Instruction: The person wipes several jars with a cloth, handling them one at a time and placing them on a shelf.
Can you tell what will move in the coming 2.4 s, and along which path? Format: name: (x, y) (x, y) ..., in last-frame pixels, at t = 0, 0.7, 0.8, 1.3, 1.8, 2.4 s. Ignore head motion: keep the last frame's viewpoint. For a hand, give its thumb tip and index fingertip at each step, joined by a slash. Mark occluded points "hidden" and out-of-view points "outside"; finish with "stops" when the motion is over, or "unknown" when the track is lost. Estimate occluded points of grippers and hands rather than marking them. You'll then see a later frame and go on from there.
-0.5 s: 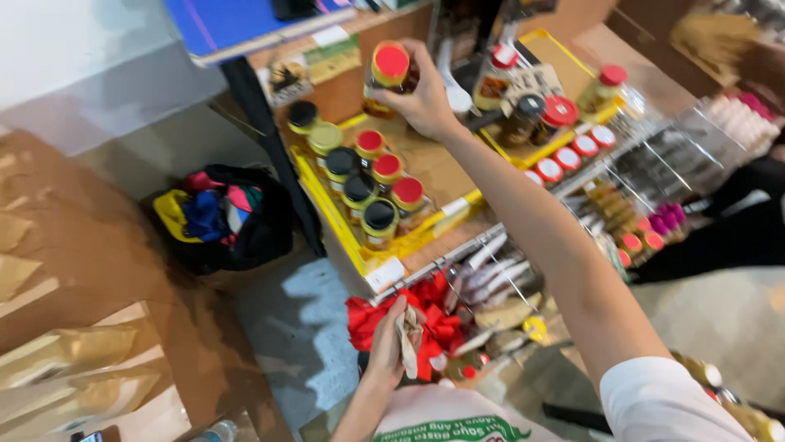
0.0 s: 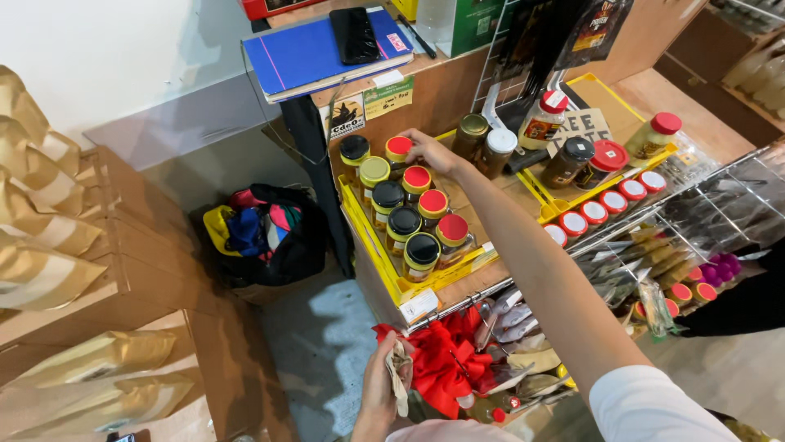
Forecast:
beige cloth: (399, 374) (403, 376) (404, 376) (469, 369) (512, 363) (555, 350)
left hand: (394, 340)/(412, 357) (397, 342)/(410, 356) (398, 342)/(413, 355) (460, 332)/(468, 341) (477, 331)/(484, 349) (521, 364)/(514, 353)
right hand: (404, 163)/(392, 147) (420, 140)/(413, 134) (453, 156)/(443, 150) (514, 313)/(504, 309) (521, 366)/(523, 362) (585, 344)/(583, 341)

